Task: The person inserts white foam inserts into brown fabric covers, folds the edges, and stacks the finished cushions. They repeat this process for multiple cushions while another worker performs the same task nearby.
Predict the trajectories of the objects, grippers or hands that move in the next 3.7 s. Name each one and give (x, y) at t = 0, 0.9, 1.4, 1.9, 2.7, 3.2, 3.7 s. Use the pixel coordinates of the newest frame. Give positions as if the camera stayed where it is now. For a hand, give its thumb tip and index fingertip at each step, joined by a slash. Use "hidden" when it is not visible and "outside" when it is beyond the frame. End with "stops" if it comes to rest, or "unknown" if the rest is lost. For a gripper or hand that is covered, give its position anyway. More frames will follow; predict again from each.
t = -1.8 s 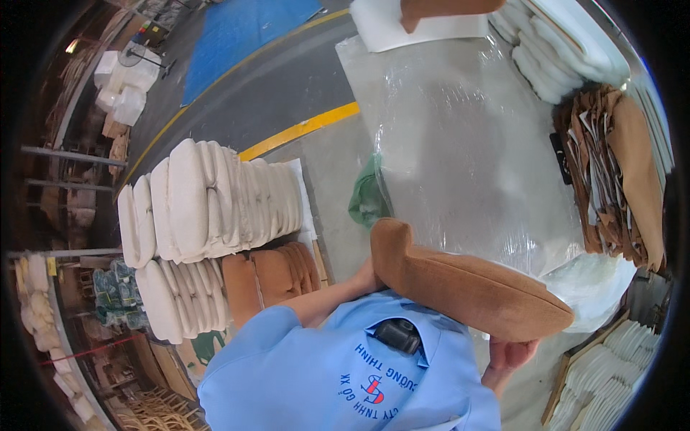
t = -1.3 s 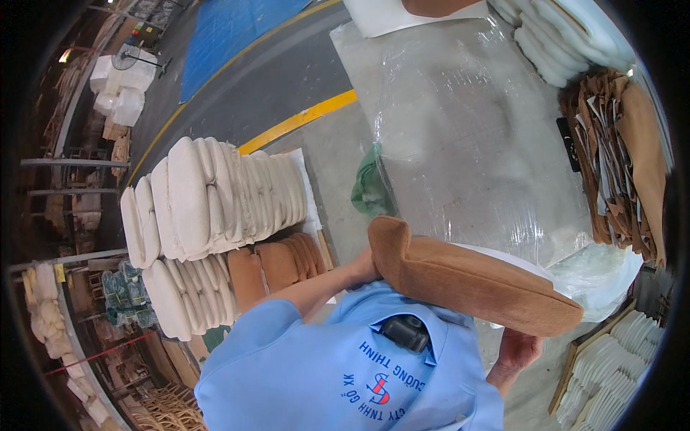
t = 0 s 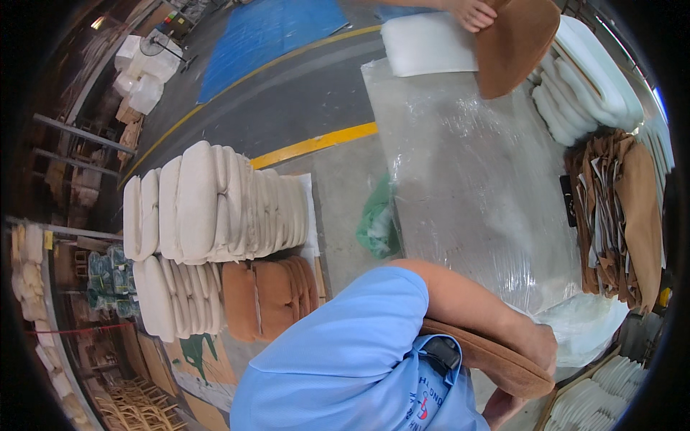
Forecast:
brown fabric cover: (485, 358) (498, 355) (503, 353) (493, 355) (483, 356) (485, 344) (467, 318)
white foam insert: hidden hidden hidden hidden (468, 293) (404, 283) (441, 287)
left hand: (530, 382)/(530, 373) (530, 372)/(533, 362) (536, 371)/(537, 363) (536, 368)/(535, 362) (538, 363)/(536, 360) (560, 331)/(560, 330) (328, 197)/(321, 193)
right hand: (521, 380)/(530, 367) (530, 368)/(538, 354) (530, 363)/(537, 349) (522, 371)/(529, 356) (525, 374)/(532, 362) (531, 362)/(537, 351) (535, 355)/(536, 348)

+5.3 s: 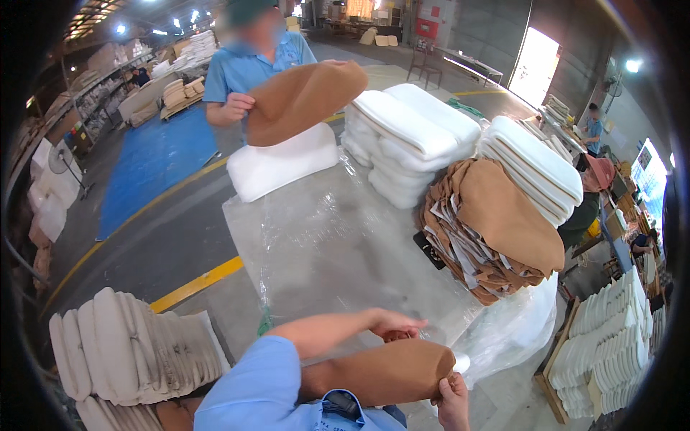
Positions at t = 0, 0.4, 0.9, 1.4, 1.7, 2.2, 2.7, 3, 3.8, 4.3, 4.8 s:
brown fabric cover: (377, 373) (381, 380) (401, 371) (401, 379) (398, 377) (395, 378) (399, 375) (400, 371) (393, 377) (388, 378) (394, 373)
white foam insert: (460, 364) (377, 360) (469, 374) (465, 363) stops
left hand: (428, 331)/(418, 350) (433, 372)/(441, 373) (469, 368)/(472, 372) (454, 395)/(450, 391) (450, 394)/(441, 388) (448, 396)/(449, 394) (458, 386)/(454, 384) (450, 390)/(452, 387) (451, 391)/(447, 385) (448, 392)/(439, 387) (452, 382)/(454, 376)
right hand: (444, 378)/(443, 376) (443, 373)/(441, 373) (447, 379)/(444, 380) (450, 393)/(448, 391) (449, 396)/(450, 395) (448, 394)/(451, 395) (444, 393)/(444, 385) (446, 394)/(443, 381) (444, 390)/(444, 384) (439, 391)/(436, 396) (448, 384)/(449, 386)

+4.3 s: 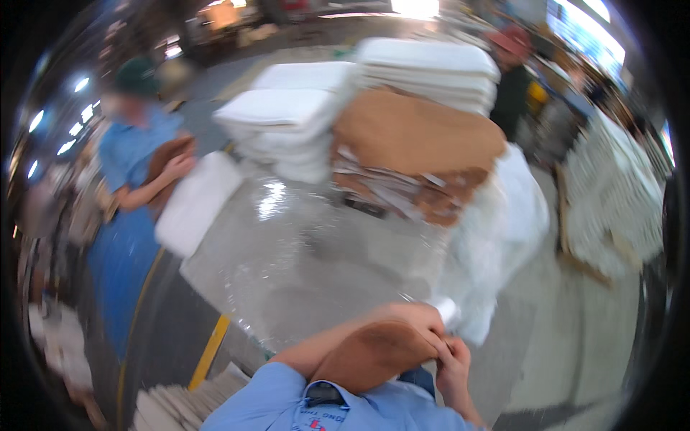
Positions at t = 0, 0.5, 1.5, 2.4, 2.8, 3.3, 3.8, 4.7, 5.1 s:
brown fabric cover: (375, 356) (370, 352) (361, 355) (351, 365) (364, 349) (368, 333) (384, 361) (383, 369) (385, 372)
white foam insert: (444, 312) (447, 310) hidden (427, 329) (431, 320) hidden hidden (421, 326) (420, 326)
left hand: (439, 346)/(431, 343) (441, 333)/(440, 326) (426, 327)/(421, 329) (419, 356)/(415, 348) (430, 326)/(426, 324) (429, 307)/(422, 317) (432, 321)/(421, 329) (423, 324)/(408, 331) (391, 324)/(388, 324)
right hand: (438, 344)/(439, 349) (440, 335)/(444, 335) (429, 325)/(427, 329) (426, 353)/(424, 356) (430, 331)/(428, 328) (431, 312)/(424, 316) (433, 327)/(421, 328) (428, 323)/(406, 324) (419, 331)/(410, 326)

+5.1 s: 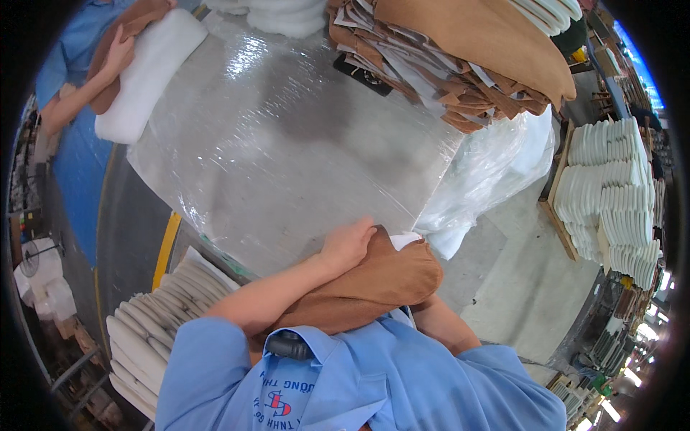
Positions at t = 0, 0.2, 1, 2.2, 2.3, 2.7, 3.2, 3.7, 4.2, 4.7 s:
brown fabric cover: (356, 289) (354, 281) (346, 274) (340, 250) (349, 251) (352, 250) (363, 261) (383, 285) (395, 288) (394, 285)
white foam insert: (403, 240) (405, 236) (269, 287) (402, 214) (418, 204) (425, 216) (430, 222) (425, 237) (426, 242) (426, 243)
left hand: (371, 232)/(367, 230) (372, 221)/(369, 217) (252, 286)/(250, 283) (371, 213)/(377, 213) (367, 225)/(373, 227) (365, 217)/(368, 221) (384, 225)/(382, 232) (396, 233)/(395, 242) (416, 222)/(410, 228) (425, 219)/(419, 223)
right hand: (401, 246)/(391, 234) (388, 248)/(388, 234) (427, 200)/(426, 205) (384, 260)/(392, 234) (391, 260)/(383, 241) (413, 232)/(406, 227) (426, 244)/(422, 246) (420, 252)/(415, 249) (401, 261)/(395, 257) (390, 263)/(384, 259)

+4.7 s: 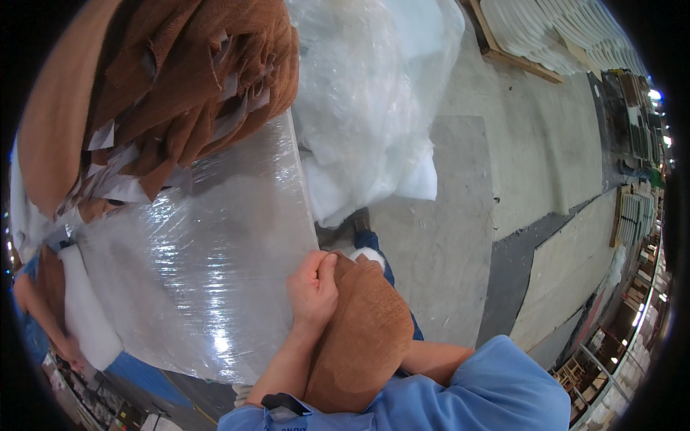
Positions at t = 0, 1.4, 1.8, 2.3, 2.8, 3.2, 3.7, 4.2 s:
brown fabric cover: (359, 334) (367, 353) (369, 339) (354, 347) (372, 347) (372, 348) (359, 350) (341, 373)
white foam insert: (369, 256) (380, 275) hidden hidden hidden hidden hidden hidden
left hand: (331, 255)/(332, 261) (372, 279)/(362, 285) (366, 260)/(353, 270) (369, 269)/(363, 279) (366, 273)/(361, 282) (366, 275)/(369, 275) (373, 284)/(386, 282) (344, 304)/(349, 287)
right hand: (352, 296)/(344, 295) (384, 273)/(393, 278) (365, 263)/(372, 273) (380, 267)/(375, 277) (371, 277)/(373, 283) (365, 285)/(365, 290) (355, 275)/(348, 280) (392, 311)/(369, 314)

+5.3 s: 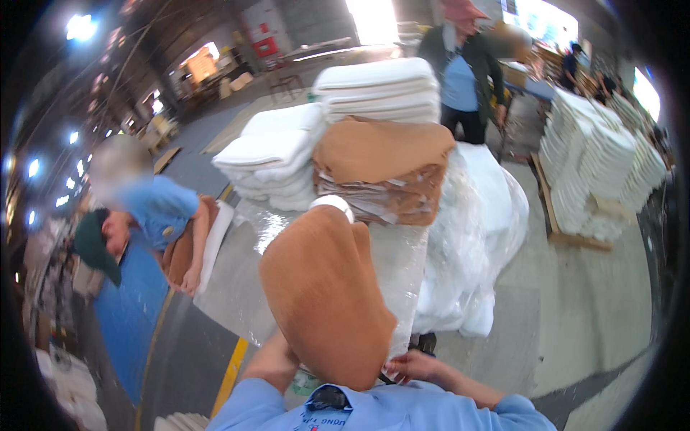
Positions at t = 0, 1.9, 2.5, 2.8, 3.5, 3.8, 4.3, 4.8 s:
brown fabric cover: (327, 296) (387, 357) (393, 350) (388, 350) (400, 367) (405, 371) (401, 368) (403, 378)
white foam insert: (332, 205) (430, 331) hidden hidden hidden (424, 343) hidden hidden
left hand: (369, 272)/(388, 273) (417, 312)/(418, 310) (437, 339)/(433, 339) (428, 342)/(424, 337) (433, 338)/(427, 340) (439, 316)/(433, 321) (449, 344)/(433, 345) (436, 335)/(426, 340)
right hand: (387, 359)/(386, 355) (434, 345)/(425, 340) (429, 347)/(425, 348) (429, 347)/(423, 348) (445, 339)/(431, 343) (431, 334)/(421, 346) (443, 343)/(431, 341) (427, 342)/(426, 345)

